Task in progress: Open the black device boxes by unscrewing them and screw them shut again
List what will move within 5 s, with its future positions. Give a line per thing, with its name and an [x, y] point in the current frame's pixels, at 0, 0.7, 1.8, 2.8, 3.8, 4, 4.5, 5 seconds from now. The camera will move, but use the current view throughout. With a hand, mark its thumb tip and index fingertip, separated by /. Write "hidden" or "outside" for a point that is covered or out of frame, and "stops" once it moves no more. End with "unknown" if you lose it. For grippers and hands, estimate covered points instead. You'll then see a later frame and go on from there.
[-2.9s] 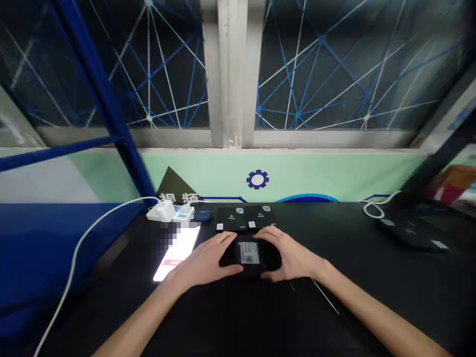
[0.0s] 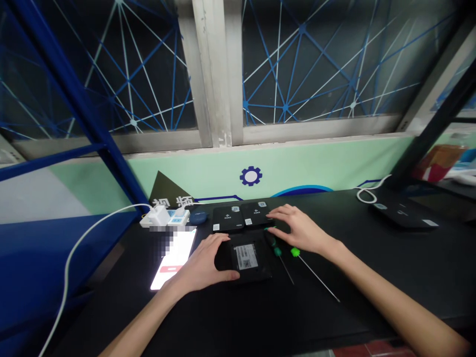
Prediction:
black device box: [246, 261] [247, 258] [245, 245] [244, 262] [247, 259] [247, 257] [245, 250] [243, 257]
left hand: [238, 275]/[233, 240] [240, 274]/[231, 237] [234, 251]/[234, 242] [241, 269]/[240, 239] [240, 277]/[234, 240] [240, 274]/[232, 234] [235, 259]/[232, 247] [239, 280]/[236, 236]
right hand: [271, 229]/[266, 218] [277, 225]/[279, 225] [265, 244]/[260, 236] [277, 224]/[282, 231] [283, 240]/[292, 235] [279, 225]/[289, 229] [270, 261]/[257, 246] [270, 239]/[266, 237]

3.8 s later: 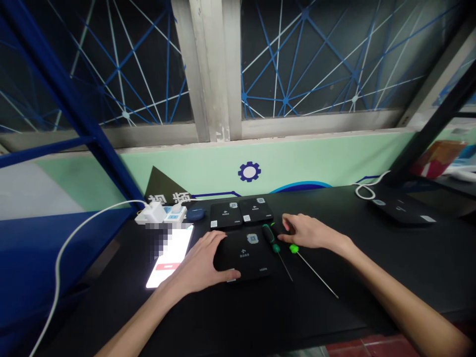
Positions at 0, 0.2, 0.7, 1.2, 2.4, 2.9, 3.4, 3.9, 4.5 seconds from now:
left hand: [238, 273]/[231, 236] [238, 271]/[230, 231] [233, 256]/[229, 244] [237, 277]/[234, 232] [235, 271]/[234, 223] [237, 273]/[232, 222] [238, 272]/[233, 223] [240, 279]/[236, 233] [239, 272]/[237, 233]
right hand: [281, 236]/[291, 231] [277, 221]/[288, 225] [268, 258]/[256, 243] [268, 236]/[264, 233] [280, 222]/[285, 222] [279, 227]/[291, 229] [281, 239]/[294, 238] [282, 235]/[295, 239] [278, 229]/[293, 236]

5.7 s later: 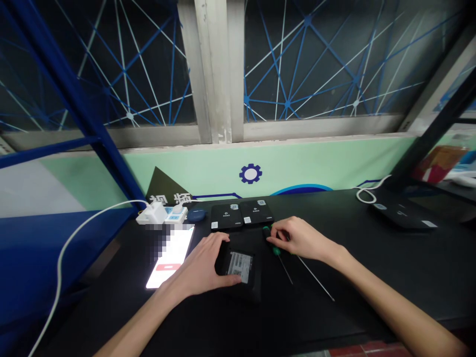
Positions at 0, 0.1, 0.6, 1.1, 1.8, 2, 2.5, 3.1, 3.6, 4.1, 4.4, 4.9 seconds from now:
black device box: [239, 272] [240, 273] [243, 263] [242, 252] [242, 256] [244, 257] [245, 258] [233, 219] [226, 214] stops
left hand: [239, 278]/[234, 240] [240, 281]/[232, 239] [245, 273]/[232, 238] [239, 260]/[238, 243] [231, 252]/[227, 244] [228, 251]/[222, 260] [223, 248]/[212, 271] [222, 258]/[215, 268] stops
right hand: [270, 238]/[279, 243] [268, 239]/[272, 242] [257, 258]/[251, 239] [264, 254]/[255, 248] [265, 254]/[256, 250] [261, 269]/[252, 246] [256, 289]/[243, 245] [243, 238]/[244, 217] [233, 227]/[233, 211] [243, 223]/[237, 195] [255, 228]/[246, 203] [261, 222]/[256, 195]

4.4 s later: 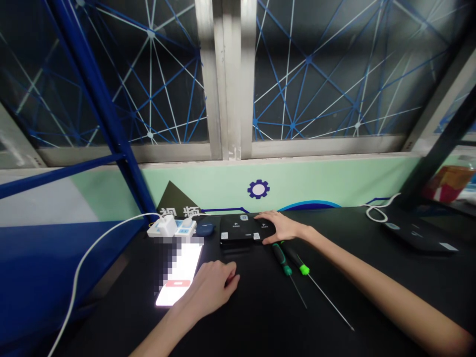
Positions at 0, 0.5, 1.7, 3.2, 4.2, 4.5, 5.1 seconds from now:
black device box: [266, 228] [271, 222] [262, 288] [261, 285] [259, 275] [258, 262] [256, 274]
left hand: [237, 274]/[226, 284] [236, 272]/[225, 284] [231, 270]/[225, 281] [230, 271]/[225, 280] [245, 272]/[239, 261] [243, 264]/[239, 260] [251, 301]/[246, 256]
right hand: [265, 244]/[255, 218] [272, 238]/[265, 210] [269, 325]/[251, 269] [282, 312]/[269, 265] [275, 258]/[269, 243] [275, 265]/[268, 253] [282, 291]/[266, 272]

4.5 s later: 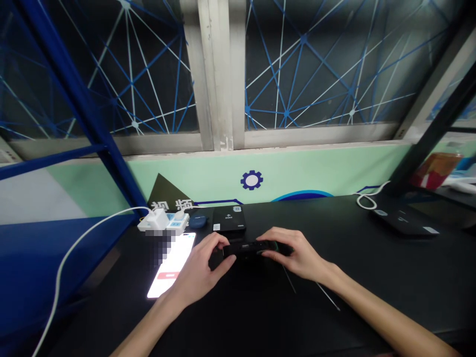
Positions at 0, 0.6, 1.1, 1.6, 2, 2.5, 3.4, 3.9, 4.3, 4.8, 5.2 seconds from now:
black device box: [248, 252] [247, 264] [246, 266] [247, 267] [247, 267] [247, 267] [249, 261] stops
lime green and black screwdriver: [297, 259] [297, 259] [297, 259] [297, 259] [297, 259] [296, 258] [307, 210] [295, 214] [283, 220] [277, 222] [259, 221]
left hand: [233, 255]/[229, 251] [241, 290]/[238, 247] [237, 297]/[240, 247] [241, 279]/[243, 249] [236, 264]/[242, 249] [236, 269]/[236, 247] [244, 287]/[241, 235] [247, 288]/[240, 242] [250, 287]/[243, 248] [246, 284]/[244, 244] [246, 282]/[243, 243]
right hand: [265, 254]/[259, 243] [272, 279]/[257, 261] [269, 292]/[253, 268] [276, 234]/[280, 242] [284, 230]/[302, 240] [286, 248]/[299, 251] [313, 201]/[311, 200] [302, 209]/[302, 202] [291, 218]/[290, 213] [286, 220]/[284, 215] [264, 219]/[260, 223]

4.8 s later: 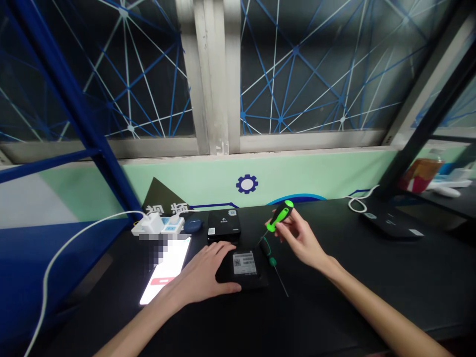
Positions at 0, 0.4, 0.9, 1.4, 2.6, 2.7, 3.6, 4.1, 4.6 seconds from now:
lime green and black screwdriver: [270, 227] [252, 226] [257, 229] [257, 228] [256, 230] [256, 230] [258, 228] [260, 224] [274, 236]
left hand: [240, 288]/[238, 248] [240, 286]/[238, 247] [240, 285]/[237, 246] [239, 283]/[237, 247] [237, 279]/[236, 247] [238, 280]/[236, 247] [237, 279]/[236, 247] [237, 279]/[236, 247] [236, 284]/[235, 246]
right hand: [279, 225]/[277, 220] [257, 224]/[254, 227] [252, 236]/[258, 229] [253, 232]/[258, 236] [250, 238]/[258, 237] [251, 237]/[260, 236] [251, 235]/[249, 236] [259, 228]/[254, 229] [264, 226]/[268, 248]

